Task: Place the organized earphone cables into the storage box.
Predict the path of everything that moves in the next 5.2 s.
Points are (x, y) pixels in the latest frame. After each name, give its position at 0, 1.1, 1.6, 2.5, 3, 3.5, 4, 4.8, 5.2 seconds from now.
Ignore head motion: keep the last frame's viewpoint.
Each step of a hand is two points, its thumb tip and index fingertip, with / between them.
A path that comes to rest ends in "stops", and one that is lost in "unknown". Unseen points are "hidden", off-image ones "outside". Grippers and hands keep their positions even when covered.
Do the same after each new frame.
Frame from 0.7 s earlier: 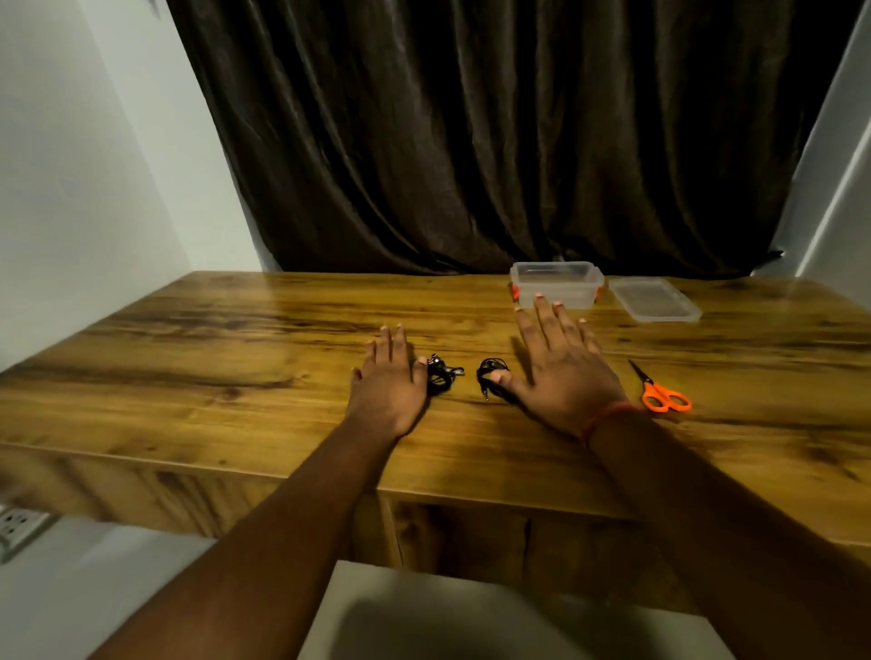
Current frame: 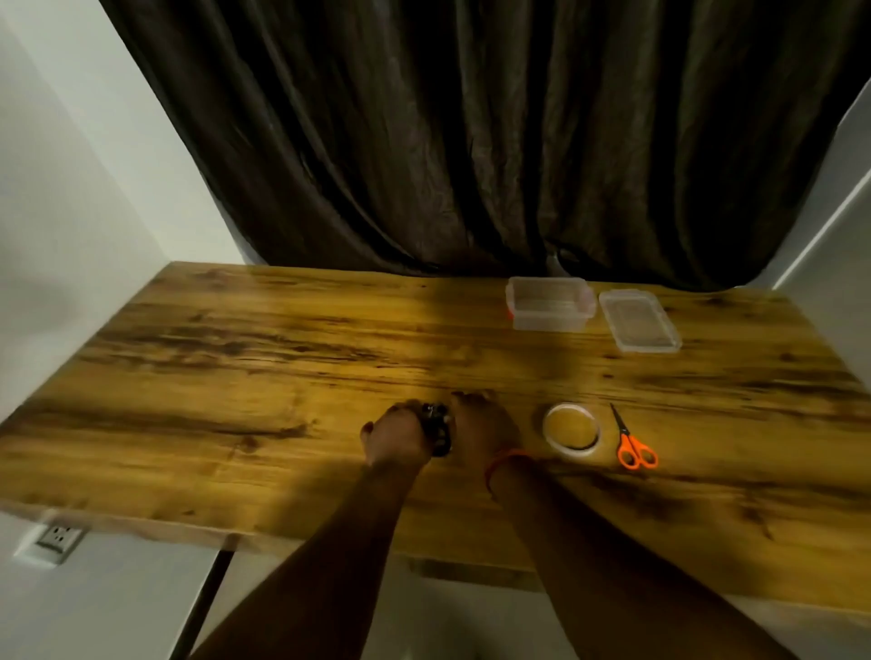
coiled black earphone cable: (435, 427) (553, 256) (543, 256) (560, 195) stops
coiled black earphone cable: (491, 430) (491, 430) (491, 430) (493, 407) (492, 401) (562, 274) (571, 268) (546, 256) (546, 256)
clear plastic storage box: (550, 303) (550, 303) (550, 303) (550, 303) (550, 303) (550, 303) (550, 303) (523, 302) (514, 304)
left hand: (430, 428)/(425, 424) (518, 286)/(520, 287) (506, 315)/(513, 302) (479, 404)/(473, 396) (473, 413)/(483, 404) (537, 302)/(539, 298) (549, 304)/(548, 305) (496, 283)/(505, 304) (478, 314)/(469, 302)
right hand: (451, 417)/(452, 398) (554, 282)/(547, 283) (531, 306)/(531, 294) (495, 402)/(496, 385) (491, 405)/(482, 391) (569, 303)/(571, 297) (558, 301)/(560, 295) (563, 313)/(562, 294) (569, 310)/(573, 293)

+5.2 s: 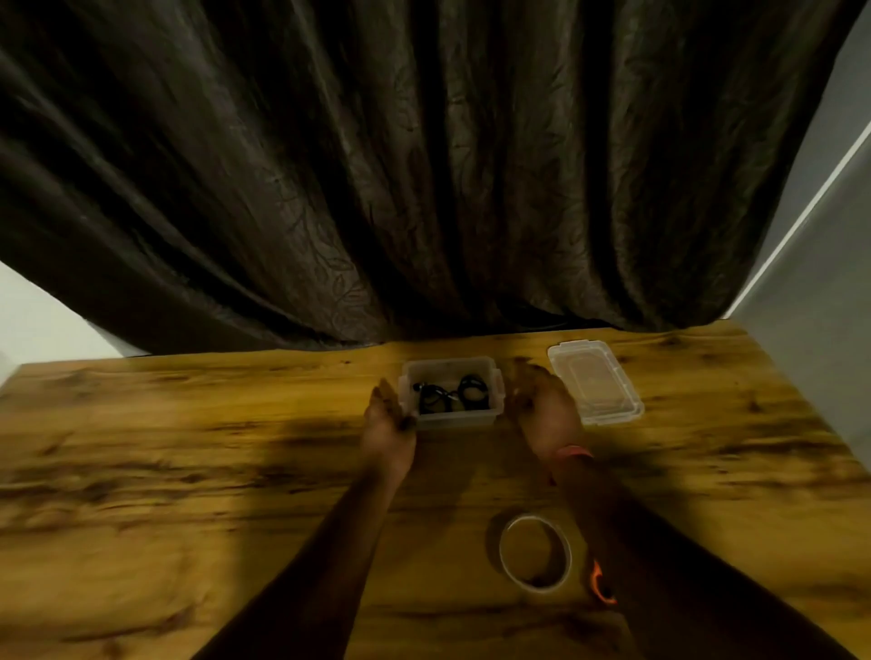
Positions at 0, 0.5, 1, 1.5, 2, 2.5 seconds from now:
clear plastic storage box: (452, 391) (452, 391) (452, 391) (452, 391) (452, 394) (436, 414)
clear plastic lid: (595, 381) (585, 393) (457, 381) (449, 375) (452, 384) (436, 406)
left hand: (409, 410)/(398, 392) (380, 437)/(372, 417) (404, 390)/(382, 367) (415, 402)/(406, 388) (426, 403)/(403, 384) (411, 423)/(384, 396)
right hand: (516, 392)/(518, 367) (593, 438)/(598, 405) (515, 359)/(510, 357) (489, 390)/(486, 367) (486, 398)/(501, 366) (473, 422)/(489, 386)

